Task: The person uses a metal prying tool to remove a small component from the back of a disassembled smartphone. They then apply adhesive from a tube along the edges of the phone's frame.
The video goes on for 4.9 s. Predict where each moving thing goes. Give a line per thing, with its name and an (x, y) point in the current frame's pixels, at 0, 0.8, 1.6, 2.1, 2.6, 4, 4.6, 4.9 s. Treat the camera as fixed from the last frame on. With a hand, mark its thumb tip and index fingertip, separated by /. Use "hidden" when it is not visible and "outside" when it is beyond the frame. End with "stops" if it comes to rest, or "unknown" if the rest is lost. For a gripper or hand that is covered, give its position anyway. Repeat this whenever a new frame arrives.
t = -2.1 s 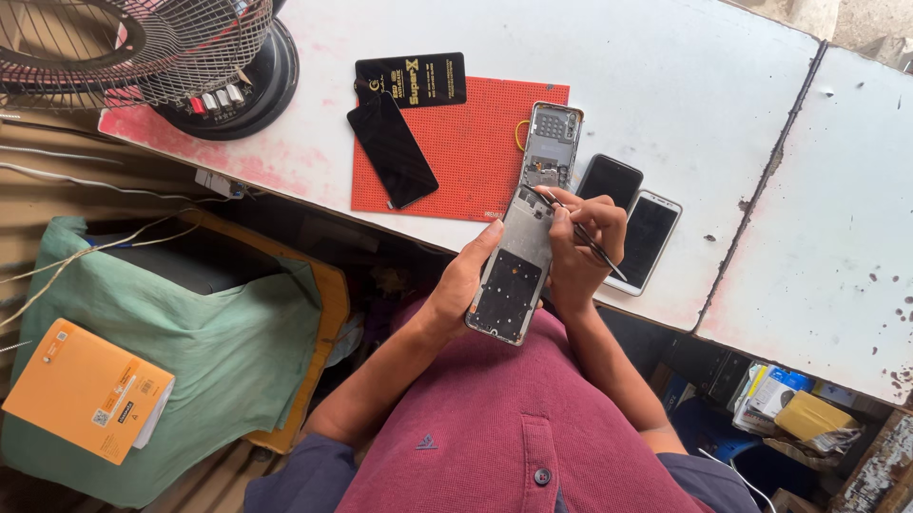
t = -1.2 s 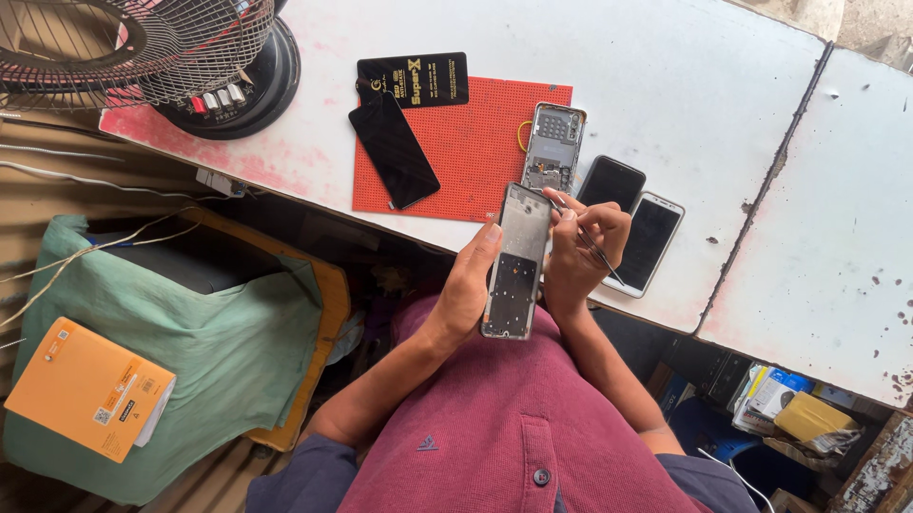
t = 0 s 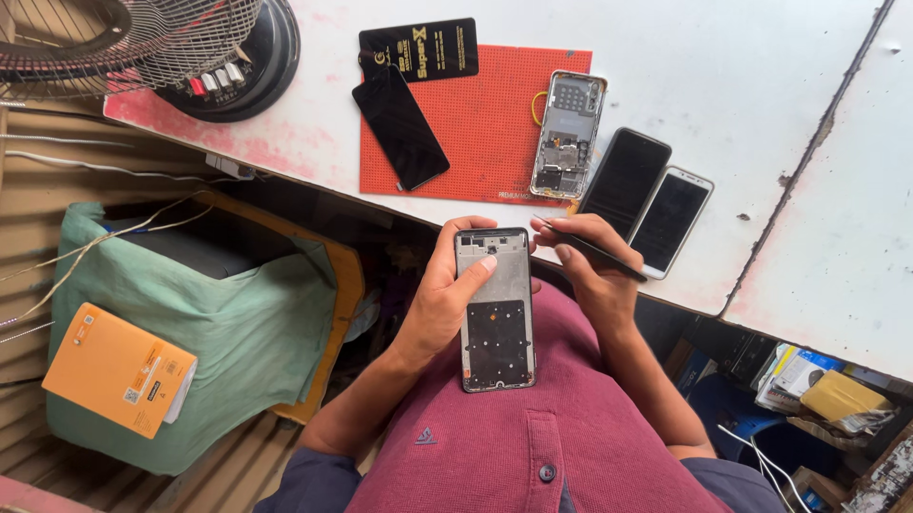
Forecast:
black metal tweezers: (591, 249) (571, 280) (581, 262) (589, 268) (591, 265) (589, 258) (565, 255) (585, 267)
left hand: (489, 261)/(492, 228) (498, 265)/(503, 231) (506, 265)/(510, 232) (506, 268)/(513, 236) (506, 267)/(511, 234) (513, 269)/(518, 237) (523, 271)/(526, 239) (520, 270)/(526, 238)
right hand: (557, 244)/(554, 223) (538, 262)/(543, 249) (537, 254)/(546, 239) (548, 255)/(554, 244) (545, 255)/(552, 244) (546, 253)/(549, 242) (523, 257)/(523, 241) (543, 253)/(547, 247)

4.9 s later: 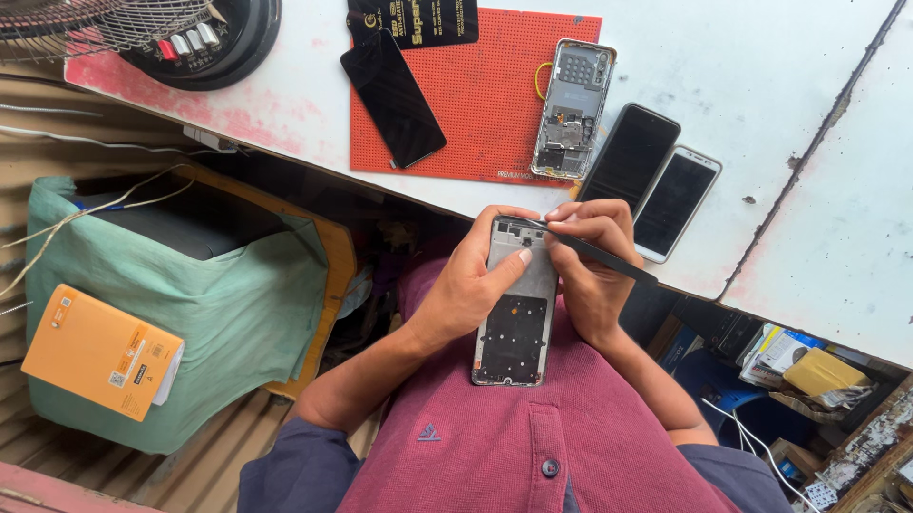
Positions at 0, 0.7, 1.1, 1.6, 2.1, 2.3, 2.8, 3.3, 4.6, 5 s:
black metal tweezers: (593, 252) (603, 245) (593, 249) (603, 248) (599, 244) (604, 245) (618, 252) (618, 250) (598, 245) (593, 248)
right hand: (549, 237)/(554, 231) (562, 239)/(561, 229) (547, 241)/(557, 229) (547, 235)/(563, 222) (547, 232)/(563, 219) (549, 230)/(562, 218) (552, 229)/(564, 218) (559, 230)/(570, 221) (555, 240)/(566, 230) (551, 240)/(563, 228)

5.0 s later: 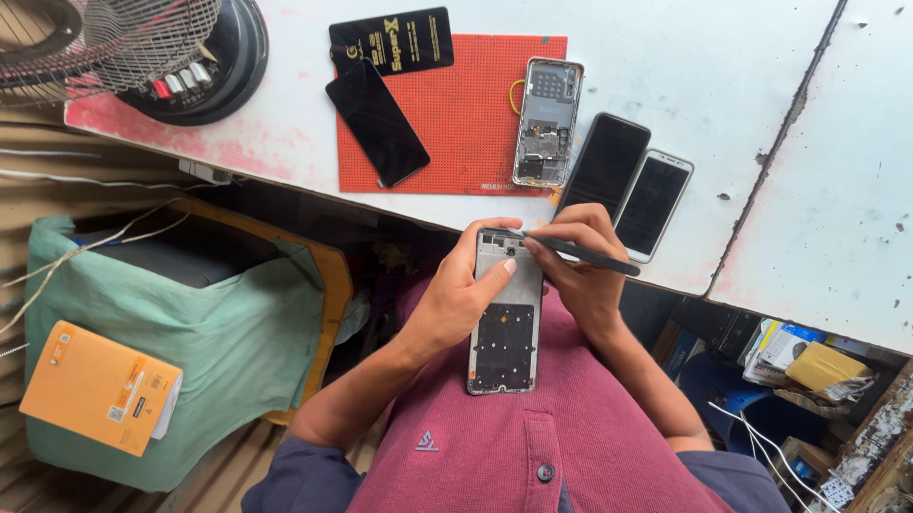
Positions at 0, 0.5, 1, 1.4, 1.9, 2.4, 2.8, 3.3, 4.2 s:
black metal tweezers: (576, 252) (593, 259) (598, 255) (588, 252) (612, 247) (603, 237) (630, 230) (540, 266) (563, 267)
left hand: (511, 265)/(518, 227) (513, 266)/(522, 228) (516, 265)/(526, 230) (517, 264)/(528, 227) (519, 261)/(528, 220) (516, 265)/(523, 227) (502, 260)/(513, 226) (497, 260)/(505, 227) (494, 257)/(497, 220)
right hand: (536, 247)/(546, 235) (540, 249)/(549, 235) (551, 249)/(557, 235) (552, 256)/(560, 242) (572, 234)/(577, 218) (573, 219)/(579, 210) (601, 216)/(604, 185) (521, 269)/(517, 249) (533, 255)/(529, 237)

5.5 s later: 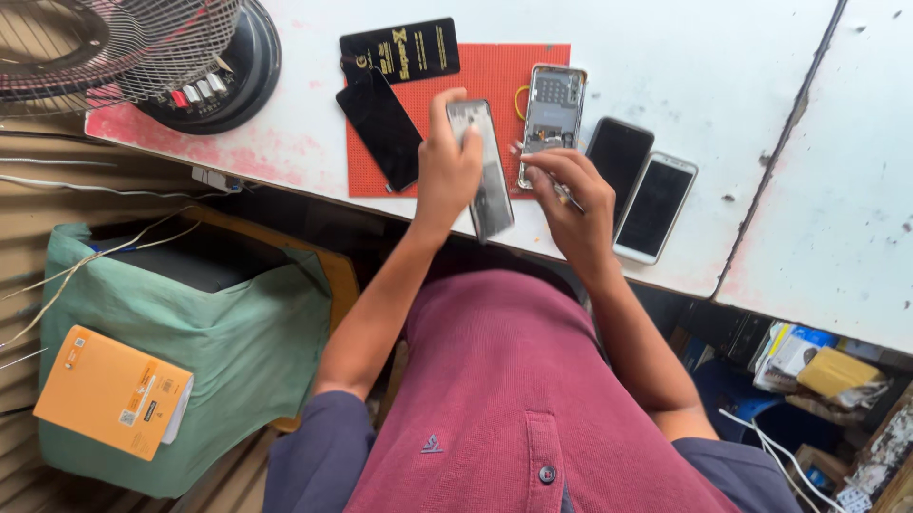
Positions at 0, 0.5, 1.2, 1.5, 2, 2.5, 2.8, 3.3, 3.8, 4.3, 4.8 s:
grey phone frame with black patch: (482, 168) (472, 132) (471, 130) stops
black metal tweezers: (562, 192) (544, 203) (544, 194) (540, 190) (538, 191) (536, 187) (536, 189) (537, 166) (544, 175) (531, 170) (511, 190)
left hand: (467, 127)/(460, 94) (468, 95)/(449, 73) (468, 91)/(447, 68) (468, 93)/(447, 68) (466, 89)/(446, 67) stops
right hand: (531, 189)/(529, 175) (526, 191)/(526, 176) (521, 191)/(523, 178) (516, 187)/(516, 173) (513, 186)/(512, 174) (512, 184)/(512, 173) (510, 180)/(510, 170) (514, 168)/(511, 160) (516, 173)/(515, 164) (510, 171)/(506, 159) (498, 181)/(494, 158)

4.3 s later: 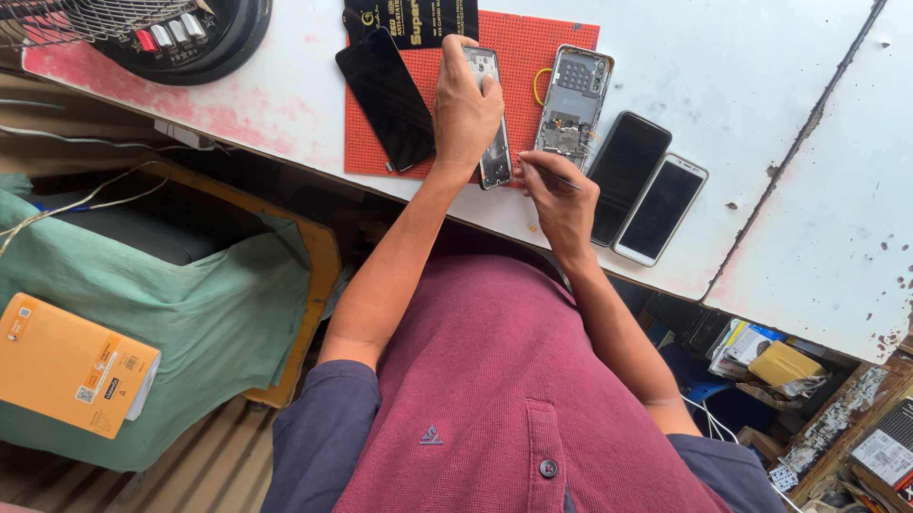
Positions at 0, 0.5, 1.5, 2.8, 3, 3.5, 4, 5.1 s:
black metal tweezers: (549, 174) (527, 193) (535, 176) (529, 168) (531, 177) (523, 127) (518, 96) (523, 111)
right hand: (527, 171)/(524, 158) (514, 181)/(514, 156) (523, 171)/(521, 157) (522, 159)/(519, 146) (518, 150)/(514, 139) (514, 123)/(508, 115) (509, 104)/(503, 93) (508, 84)/(500, 75)

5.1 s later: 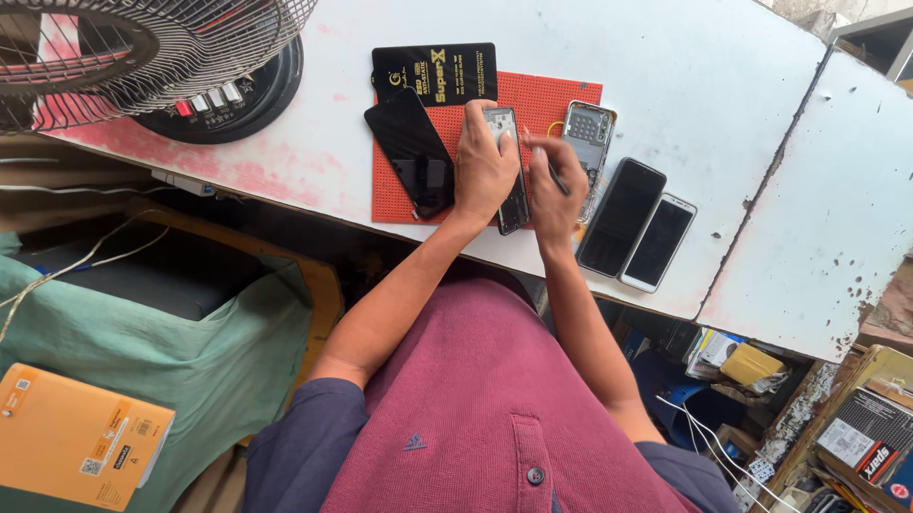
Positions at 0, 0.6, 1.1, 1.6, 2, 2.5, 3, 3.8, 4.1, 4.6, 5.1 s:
black metal tweezers: (549, 165) (546, 151) (549, 173) (547, 168) (547, 166) (550, 166) (561, 218) (577, 239) (574, 235) stops
right hand: (536, 141)/(528, 133) (537, 144)/(528, 136) (534, 141)/(528, 131) (528, 144)/(527, 134) (529, 144)/(528, 134) (529, 147)/(531, 142) (541, 196)/(541, 190) (559, 227)/(560, 217) (548, 226)/(550, 215) stops

